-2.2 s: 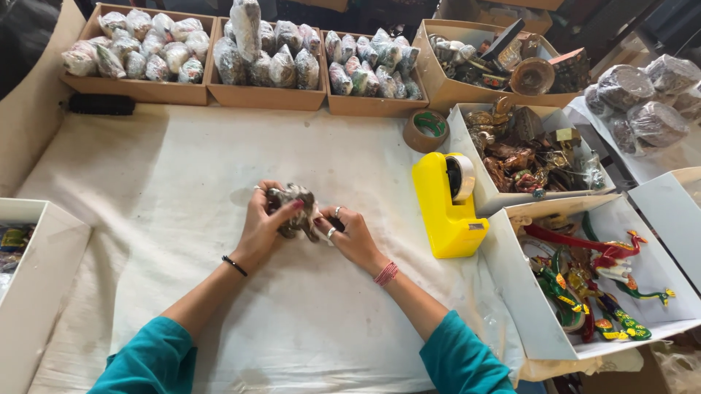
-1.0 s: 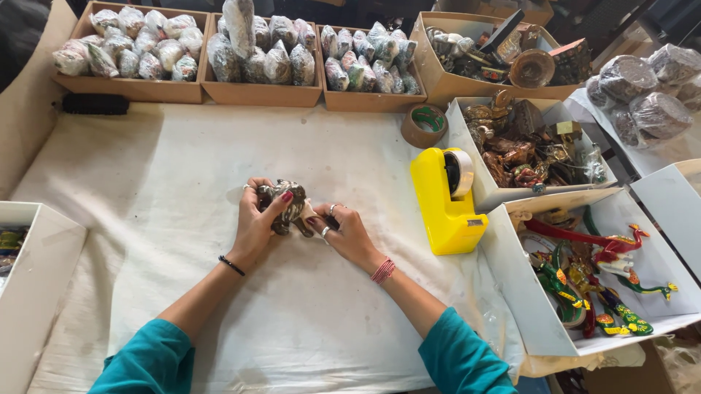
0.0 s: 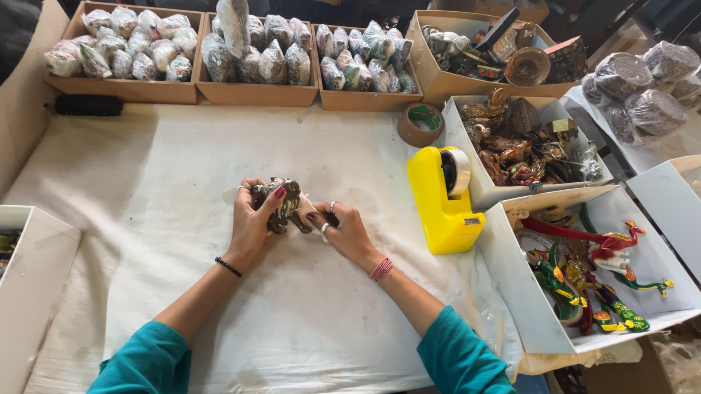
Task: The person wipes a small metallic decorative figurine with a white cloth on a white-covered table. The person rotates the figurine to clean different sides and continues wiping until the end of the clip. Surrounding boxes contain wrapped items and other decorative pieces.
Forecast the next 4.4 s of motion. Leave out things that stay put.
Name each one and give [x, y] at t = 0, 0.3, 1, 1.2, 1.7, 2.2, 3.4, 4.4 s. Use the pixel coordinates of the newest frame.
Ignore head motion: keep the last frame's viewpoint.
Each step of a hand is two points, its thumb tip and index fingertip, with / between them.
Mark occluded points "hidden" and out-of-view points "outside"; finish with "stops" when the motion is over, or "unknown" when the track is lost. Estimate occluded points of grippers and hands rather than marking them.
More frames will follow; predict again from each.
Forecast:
metallic lion figurine: [282, 205] [280, 202] [291, 195] [290, 191] [290, 189] [294, 193] stops
small white cloth: [307, 209] [310, 203] [327, 196] [334, 192] [345, 184] [312, 208] [308, 213] [349, 190]
left hand: [278, 190]/[267, 185] [275, 187]/[266, 183] [298, 203]/[287, 182] [297, 199]/[284, 181] [294, 195]/[283, 176] [300, 206]/[288, 180] [295, 200]/[286, 181] [297, 200]/[286, 179]
right hand: [311, 218]/[310, 213] [316, 213]/[314, 211] [332, 197]/[330, 196] [340, 191]/[338, 191] [366, 183]/[359, 178] [321, 214]/[325, 196] [319, 227]/[318, 214] [369, 180]/[352, 171]

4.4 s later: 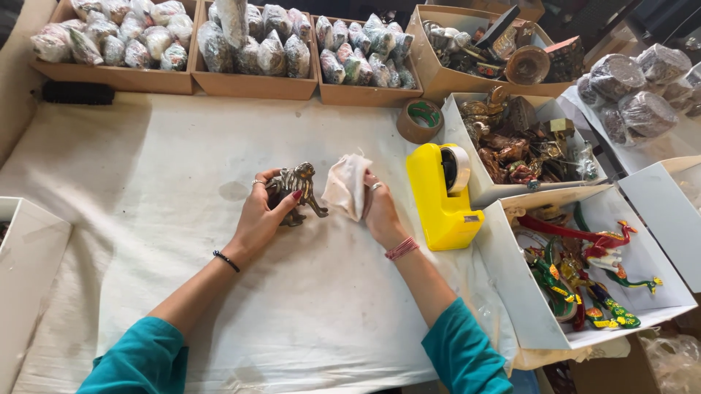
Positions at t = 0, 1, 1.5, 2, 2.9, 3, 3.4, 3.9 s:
metallic lion figurine: [292, 192] [293, 189] [308, 205] [302, 205] [321, 204] [323, 205] [322, 205] [312, 211]
small white cloth: [346, 185] [352, 182] [311, 179] [307, 179] [332, 169] [343, 167] [335, 170] [319, 184]
left hand: [295, 194]/[283, 173] [302, 205]/[280, 165] [322, 227]/[288, 163] [319, 228]/[290, 163] [322, 235]/[303, 170] [322, 234]/[304, 170] [323, 234]/[301, 168] [323, 229]/[311, 201]
right hand: [366, 175]/[349, 165] [361, 181]/[347, 169] [325, 211]/[300, 191] [330, 211]/[309, 198] [350, 188]/[340, 177] [361, 179]/[356, 167] [355, 184]/[349, 170] [338, 204]/[328, 188]

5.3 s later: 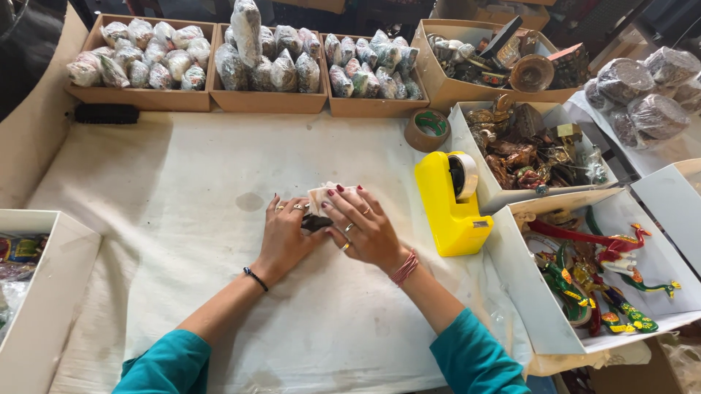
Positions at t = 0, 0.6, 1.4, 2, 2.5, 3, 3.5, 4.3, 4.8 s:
metallic lion figurine: [318, 221] [323, 215] [317, 221] [316, 222] [318, 216] [317, 221] [334, 207] [338, 212] [338, 211]
small white cloth: [324, 198] [333, 185] [320, 196] [311, 202] [308, 201] [317, 197] [317, 212] [320, 231] [327, 224]
right hand: [330, 226]/[326, 203] [340, 216]/[341, 188] [329, 224]/[325, 202] [317, 235]/[312, 207] [315, 236]/[311, 208] [337, 220]/[324, 198] [332, 234]/[323, 226] [336, 248]/[323, 233] [339, 247]/[324, 234]

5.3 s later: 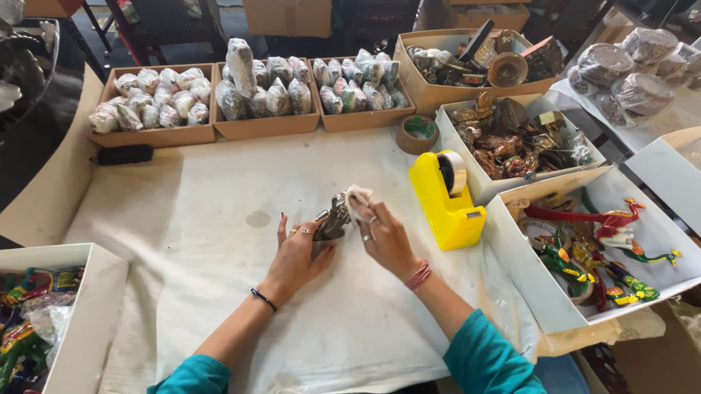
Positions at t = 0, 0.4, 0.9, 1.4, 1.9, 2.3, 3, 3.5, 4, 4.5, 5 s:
metallic lion figurine: [332, 221] [338, 214] [347, 203] [342, 210] [329, 232] [308, 232] [322, 226] [323, 224] [320, 225] [327, 228] [328, 227]
small white cloth: [358, 201] [359, 215] [363, 215] [359, 224] [348, 239] [330, 254] [339, 240] [350, 229] [341, 229] [346, 228] [348, 227]
left hand: [330, 250]/[322, 219] [333, 250]/[322, 220] [363, 214]/[340, 177] [355, 208]/[345, 198] [345, 227]/[337, 222] [324, 226]/[317, 223] [315, 217]/[318, 218] [315, 218]/[315, 216] [322, 222]/[317, 219] [335, 231]/[326, 220] [336, 232]/[324, 218]
right hand: [362, 222]/[351, 200] [359, 225]/[357, 208] [368, 233]/[360, 208] [360, 227]/[358, 216] [352, 248]/[344, 239] [334, 252]/[335, 257] [339, 247]/[345, 236] [353, 231]/[361, 234] [348, 228]/[348, 222] [353, 226]/[359, 229] [353, 223]/[357, 227]

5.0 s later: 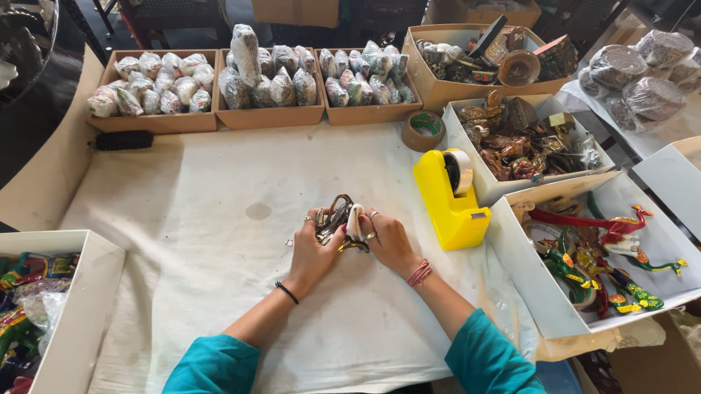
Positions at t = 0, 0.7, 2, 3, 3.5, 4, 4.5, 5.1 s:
metallic lion figurine: [335, 222] [343, 228] [346, 235] [335, 229] [331, 229] [337, 231] [339, 228] [338, 234]
small white cloth: [355, 222] [365, 212] [359, 210] [352, 209] [350, 211] [352, 216] [355, 219] [348, 204]
left hand: [342, 227]/[331, 213] [350, 234]/[340, 217] [357, 242]/[347, 222] [350, 235]/[337, 221] [342, 231]/[333, 216] [329, 220]/[330, 217] [320, 214]/[331, 215] [326, 216]/[333, 217]
right hand: [361, 219]/[364, 223] [371, 212]/[368, 215] [375, 215]/[359, 212] [359, 224]/[355, 205] [357, 223]/[355, 209] [360, 221]/[359, 212] [362, 216]/[358, 212] [351, 225]/[351, 213]

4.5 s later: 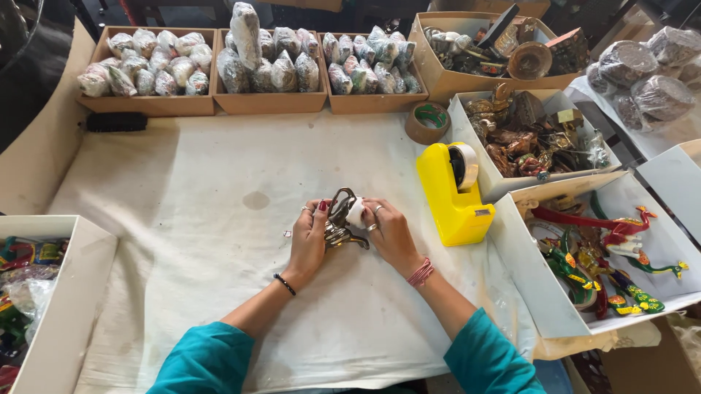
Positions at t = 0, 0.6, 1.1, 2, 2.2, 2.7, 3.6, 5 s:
metallic lion figurine: [341, 221] [339, 227] [335, 227] [344, 233] [342, 235] [341, 235] [347, 236] [355, 231]
small white cloth: [357, 212] [351, 197] [339, 204] [355, 202] [352, 205] [351, 207] [366, 199] [384, 190]
left hand: [322, 206]/[332, 208] [328, 208]/[335, 210] [319, 205]/[331, 204] [333, 214]/[338, 209] [334, 216]/[340, 212] [337, 217]/[344, 210] stops
right hand: [365, 209]/[361, 205] [354, 218]/[354, 206] [346, 228]/[340, 222] [355, 221]/[348, 212] [350, 225]/[348, 214] [347, 231]/[344, 220] [356, 218]/[357, 207] [399, 188]/[395, 184]

